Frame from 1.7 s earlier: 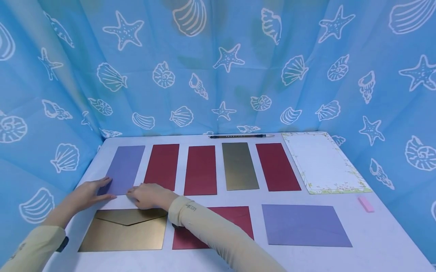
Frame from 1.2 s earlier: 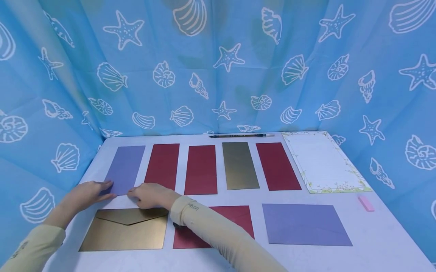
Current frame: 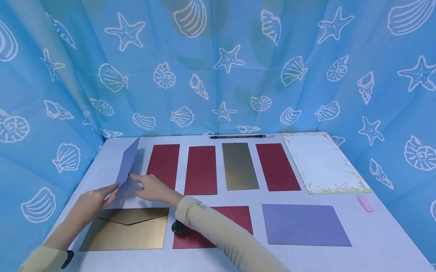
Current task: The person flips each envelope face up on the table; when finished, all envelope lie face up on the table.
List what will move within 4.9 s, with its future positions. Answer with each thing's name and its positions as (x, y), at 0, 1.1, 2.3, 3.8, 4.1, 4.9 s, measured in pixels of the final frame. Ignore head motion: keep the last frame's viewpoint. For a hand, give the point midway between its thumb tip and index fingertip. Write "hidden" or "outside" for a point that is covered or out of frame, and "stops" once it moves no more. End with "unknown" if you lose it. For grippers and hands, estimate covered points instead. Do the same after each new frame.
purple envelope: (128, 163) (125, 167) (122, 172) stops
left hand: (125, 187) (125, 176) (110, 189) (120, 194) (121, 194) (133, 194)
right hand: (139, 180) (131, 181) (136, 199) (139, 199) (141, 197) (158, 193)

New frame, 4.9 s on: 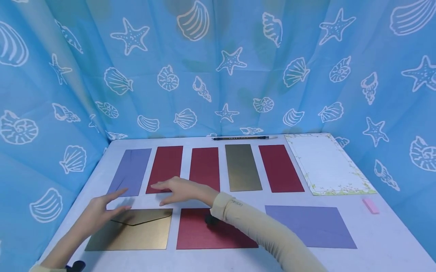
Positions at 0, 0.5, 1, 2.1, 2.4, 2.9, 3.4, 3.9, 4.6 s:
left hand: (137, 195) (152, 196) (166, 192) (168, 185) (169, 185) (169, 183) (173, 183) (173, 177) (165, 173)
right hand: (162, 193) (178, 193) (187, 188) (183, 187) (184, 182) (183, 179) (182, 176) (178, 177) (168, 181)

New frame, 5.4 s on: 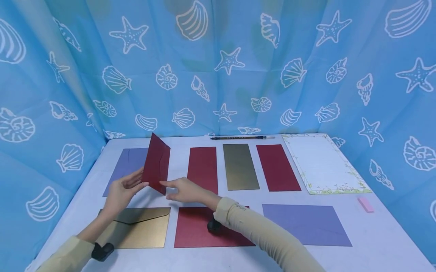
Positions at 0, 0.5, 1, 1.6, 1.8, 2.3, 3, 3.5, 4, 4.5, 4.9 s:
red envelope: (156, 164) (158, 165) (163, 168) stops
left hand: (154, 174) (149, 178) (153, 182) (154, 185) (154, 184) (160, 189) (163, 190) (169, 190) (186, 190) (200, 192) (204, 186)
right hand: (169, 188) (169, 188) (172, 189) (173, 189) (174, 189) (177, 191) (179, 192) (190, 189) (208, 185) (220, 184) (227, 181)

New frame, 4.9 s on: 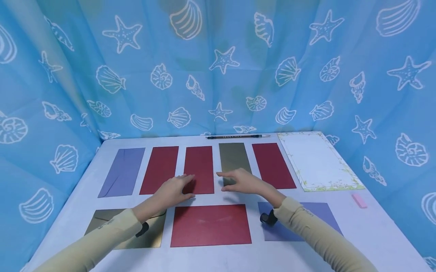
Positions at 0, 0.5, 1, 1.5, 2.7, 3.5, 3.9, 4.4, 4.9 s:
red envelope: (198, 170) (198, 170) (198, 170) (200, 170) (203, 165) (206, 164) (203, 165) (200, 165) (197, 167)
left hand: (200, 185) (204, 184) (204, 184) (205, 187) (212, 183) (211, 178) (206, 176) (199, 177) (193, 181)
right hand: (223, 180) (227, 174) (229, 174) (225, 178) (217, 174) (211, 171) (211, 175) (211, 184) (211, 185)

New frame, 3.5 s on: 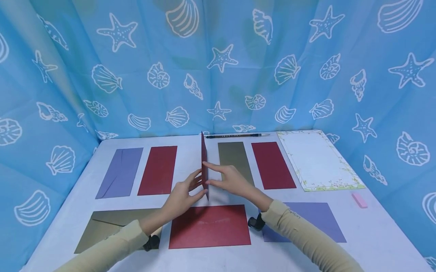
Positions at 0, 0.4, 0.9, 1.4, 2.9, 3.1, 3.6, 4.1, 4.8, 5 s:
red envelope: (204, 165) (201, 165) (198, 165) (195, 168) stops
left hand: (209, 178) (205, 176) (197, 177) (191, 181) (195, 187) (197, 190) (196, 190) (204, 189) (223, 189) (228, 188)
right hand: (209, 171) (210, 176) (210, 184) (209, 185) (217, 186) (216, 189) (215, 189) (222, 185) (236, 184) (241, 182)

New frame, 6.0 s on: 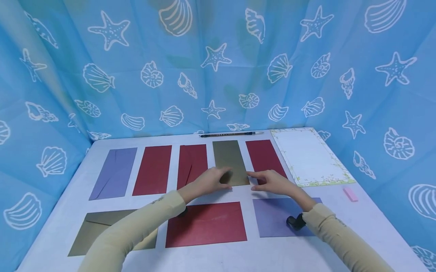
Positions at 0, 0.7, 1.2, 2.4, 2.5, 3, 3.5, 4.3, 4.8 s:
gold envelope: (230, 162) (230, 164) (231, 166) (234, 160) (233, 160) (228, 161) (222, 163) (221, 164) (227, 165)
left hand: (235, 177) (233, 179) (234, 181) (242, 175) (242, 175) (236, 168) (228, 168) (221, 172) (225, 174)
right hand: (252, 180) (251, 183) (254, 180) (250, 168) (248, 167) (239, 168) (233, 174) (232, 178) (239, 177)

